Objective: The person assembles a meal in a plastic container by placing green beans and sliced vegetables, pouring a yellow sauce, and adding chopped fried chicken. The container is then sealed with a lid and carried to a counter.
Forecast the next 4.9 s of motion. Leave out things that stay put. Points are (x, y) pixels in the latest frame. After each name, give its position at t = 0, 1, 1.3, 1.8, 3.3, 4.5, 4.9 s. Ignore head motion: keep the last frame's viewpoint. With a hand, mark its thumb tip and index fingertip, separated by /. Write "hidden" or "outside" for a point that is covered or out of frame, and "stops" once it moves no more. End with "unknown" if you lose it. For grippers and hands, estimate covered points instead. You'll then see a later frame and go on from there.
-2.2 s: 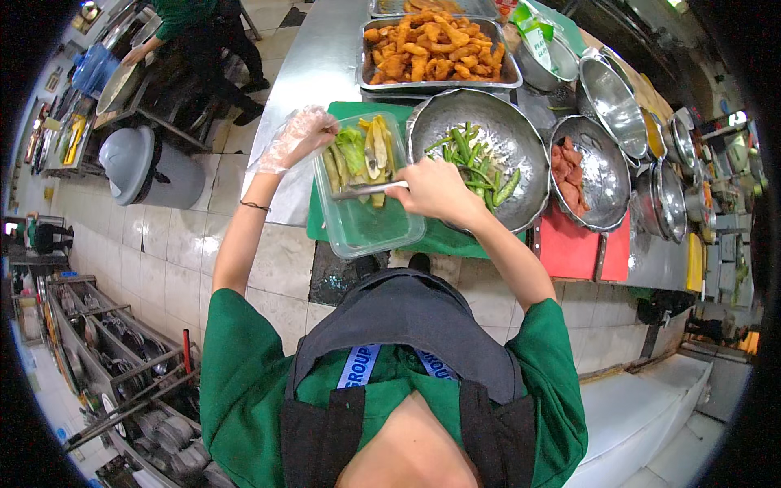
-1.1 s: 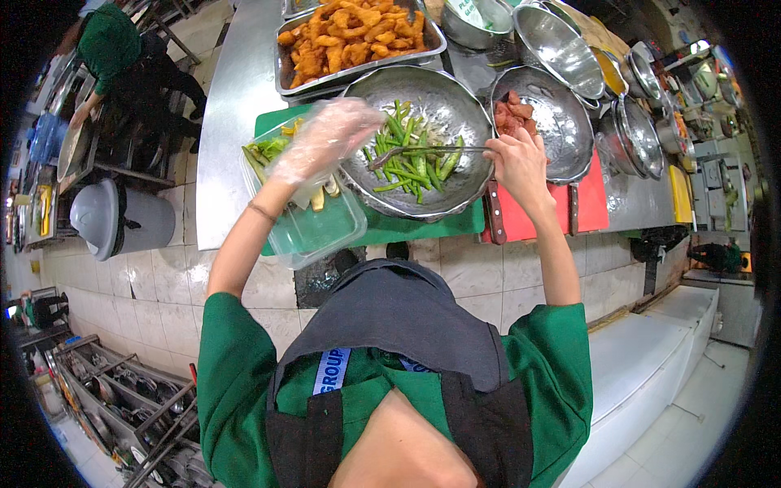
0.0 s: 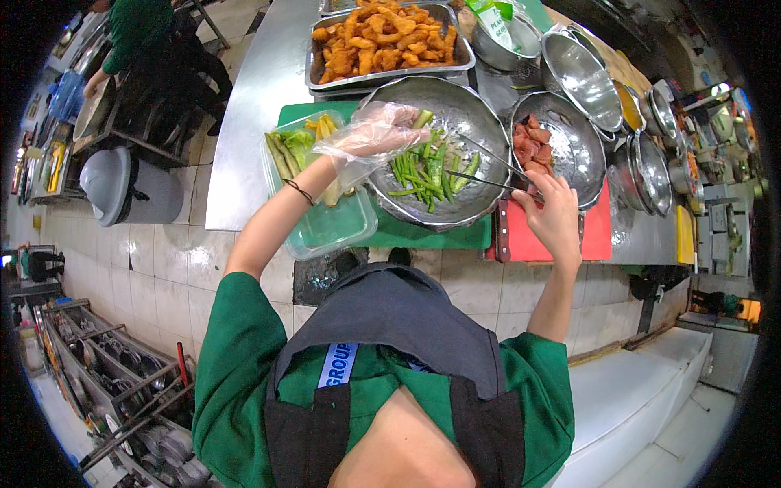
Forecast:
metal tongs: (491, 168) (315, 190) (477, 149) (444, 140) (466, 181) (472, 169) (449, 175)
dark eggplant slice: (419, 121) (281, 173) stops
green okra piece: (415, 136) (415, 136) (415, 136) (416, 132) (300, 152) stops
left hand: (427, 139)/(422, 130) (276, 150)/(281, 135) (278, 139)/(276, 121) (274, 130)/(268, 124) (283, 131)/(284, 120) (289, 122)/(287, 108) (251, 125)/(247, 108)
right hand: (516, 195)/(526, 176) (338, 191)/(357, 187) (491, 166)/(505, 162) (460, 153)/(471, 155) (482, 194)/(493, 196) (489, 184)/(501, 182) (479, 196)/(490, 200)

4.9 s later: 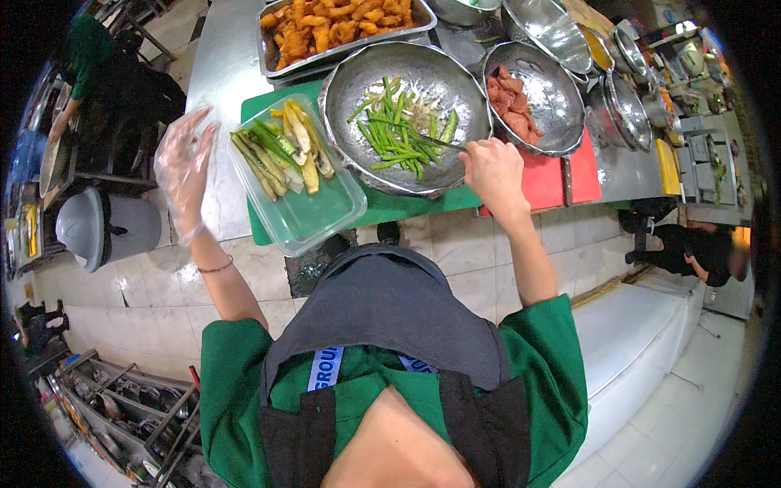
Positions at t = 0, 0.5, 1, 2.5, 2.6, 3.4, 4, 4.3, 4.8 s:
metal tongs: (430, 138) (468, 135) (446, 141) (405, 110) (343, 116) (456, 132) (344, 132) (309, 153) (424, 100)
green okra piece: (448, 129) (438, 131) (418, 152) (373, 121) (317, 132) (278, 129) (280, 135) hidden hidden
left hand: (213, 128)/(206, 112) (192, 180)/(182, 169) (190, 187)/(183, 176) (204, 178)/(200, 165) (226, 164)/(223, 152) (298, 164)/(298, 145) (250, 173)/(245, 157) (287, 173)/(288, 156) (290, 157)/(289, 145)
right hand: (465, 155)/(476, 157) (488, 146)/(499, 149) (462, 152)/(480, 153) (442, 132)/(448, 128) (385, 133)/(391, 129) (481, 151)/(490, 151) (381, 146)/(388, 142) (335, 155)/(350, 150) (441, 111)/(456, 110)

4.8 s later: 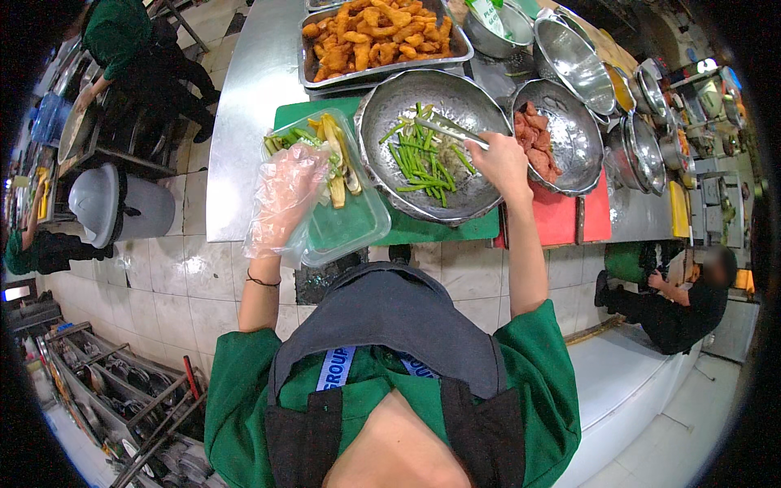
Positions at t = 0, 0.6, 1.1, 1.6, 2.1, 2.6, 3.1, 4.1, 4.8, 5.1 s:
metal tongs: (454, 129) (432, 115) (476, 135) (448, 149) (431, 162) (404, 150) (407, 154) (464, 170) (338, 158) (462, 144)
bunch of green beans: hidden hidden (408, 158) (408, 158) (395, 156) (357, 126) (327, 144) stops
bunch of green beans: hidden hidden hidden hidden hidden hidden (409, 179) (428, 167) (318, 150) (316, 149)
left hand: (321, 169)/(320, 158) (293, 185)/(291, 174) (275, 196)/(272, 186) (382, 177)/(375, 154) (377, 181)/(371, 162) (290, 154)/(279, 142) (315, 146)/(314, 134) (297, 158)/(294, 146) (303, 131)/(303, 119) (308, 137)/(308, 124)
right hand: (469, 143)/(483, 143) (448, 127)/(454, 120) (497, 141)/(506, 137) (467, 150)/(473, 141) (451, 170)/(459, 166) (428, 171)/(437, 164) (429, 170)/(446, 166) (479, 176)/(483, 173) (365, 168)/(383, 167) (476, 155)/(491, 157)

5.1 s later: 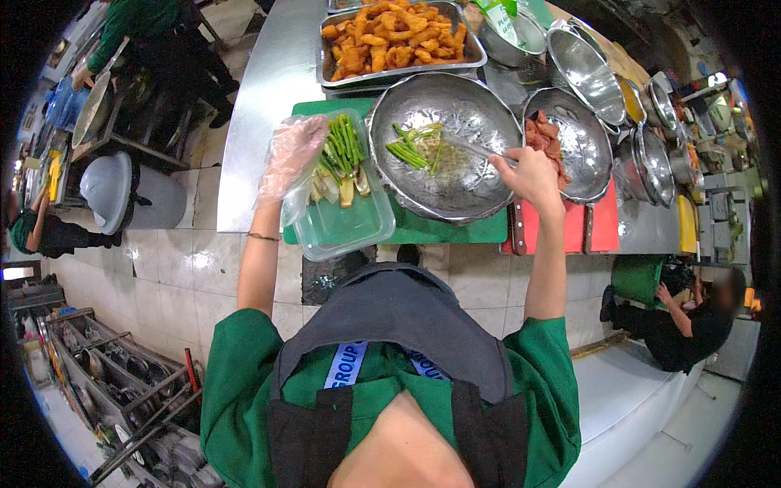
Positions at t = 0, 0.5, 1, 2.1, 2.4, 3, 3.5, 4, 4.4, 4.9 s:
metal tongs: (473, 148) (447, 147) (449, 133) (440, 154) (434, 157) (412, 142) (436, 139) (434, 161) (416, 148) (436, 162)
bunch of green beans: (406, 152) (406, 152) (406, 152) (405, 154) (403, 154) (364, 135) (350, 138) stops
left hand: (323, 134)/(324, 122) (304, 155)/(302, 143) (294, 164)/(292, 151) (382, 180)/(368, 155) (383, 179)/(369, 151) (307, 157)/(298, 146) (327, 149)/(322, 142) (310, 156)/(298, 145) (306, 160)/(296, 149) (325, 156)/(319, 145)
right hand: (487, 158)/(501, 161) (462, 157)/(467, 154) (471, 145)/(480, 142) (458, 160)/(470, 150) (451, 168)/(459, 165) (435, 155)/(440, 151) (447, 155)/(458, 148) (451, 174)/(456, 171) (434, 160)/(438, 157) (452, 172)/(463, 173)

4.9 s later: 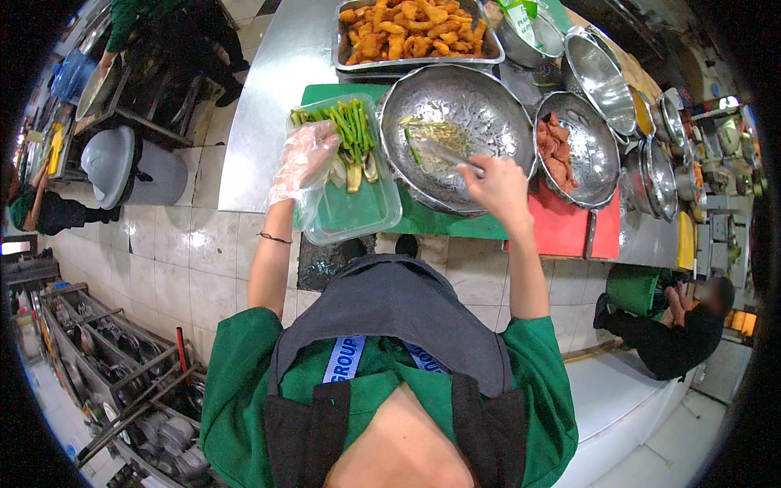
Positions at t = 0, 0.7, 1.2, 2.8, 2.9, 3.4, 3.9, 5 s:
metal tongs: (447, 154) (456, 134) (443, 110) (504, 171) (501, 179) (561, 223) (651, 331) (680, 247)
large steel wok with minced garlic: (458, 139) (458, 139) (458, 139) (468, 145) (471, 149) (557, 167) (659, 253) (667, 177)
left hand: (335, 139)/(329, 128) (338, 142)/(329, 126) (293, 145)/(286, 130) (395, 99)/(379, 93) (400, 98)/(382, 94) (461, 90)/(455, 74) (637, 197)/(624, 178) (644, 170)/(624, 142)
right hand: (462, 165)/(473, 168) (453, 144)/(465, 138) (468, 115)/(472, 113) (505, 204)/(497, 204) (500, 208)/(498, 207) (562, 254)/(570, 246) (637, 347)/(641, 344) (675, 261)/(673, 259)

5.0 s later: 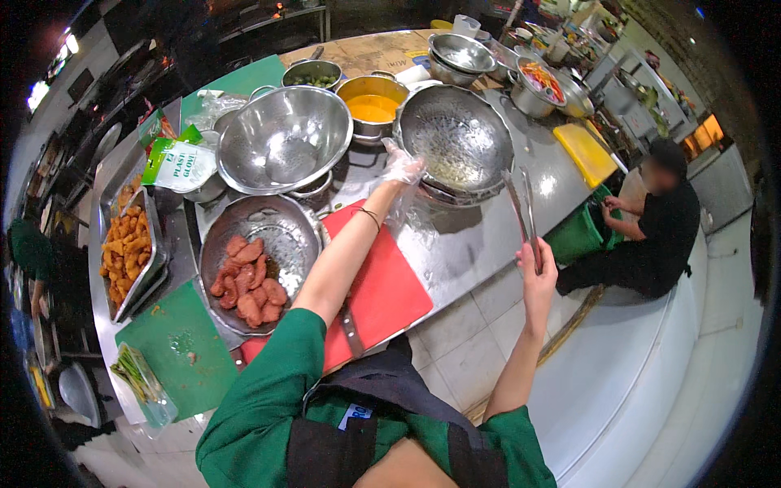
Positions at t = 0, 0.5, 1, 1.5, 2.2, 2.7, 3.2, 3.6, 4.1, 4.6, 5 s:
metal tongs: (526, 217) (515, 148) (507, 161) (422, 157) (413, 179) (415, 157) (427, 169) (435, 153) (443, 148) (439, 165) (441, 191)
large steel wok with minced garlic: (454, 139) (498, 128) stops
steel pot of yellow sauce: (371, 107) (371, 107) (378, 108) (403, 154) (402, 165) stops
left hand: (423, 160)/(385, 148) (474, 151)/(433, 138) (340, 138)/(348, 142) (343, 179)/(350, 185) (343, 181)/(351, 188) (345, 180)/(351, 184) (345, 177)/(350, 180) (347, 181)/(359, 185) (355, 184)/(364, 190) (355, 182)/(361, 186) (351, 186)/(354, 185)
right hand: (527, 246)/(529, 240) (523, 166)/(530, 166) (517, 179)/(517, 177) (437, 160)/(441, 157) (422, 177)/(422, 167) (423, 157)/(425, 153) (446, 179)/(450, 169) (458, 162)/(461, 145) (460, 174)/(464, 155) (457, 189)/(459, 170) (460, 221)/(464, 197)

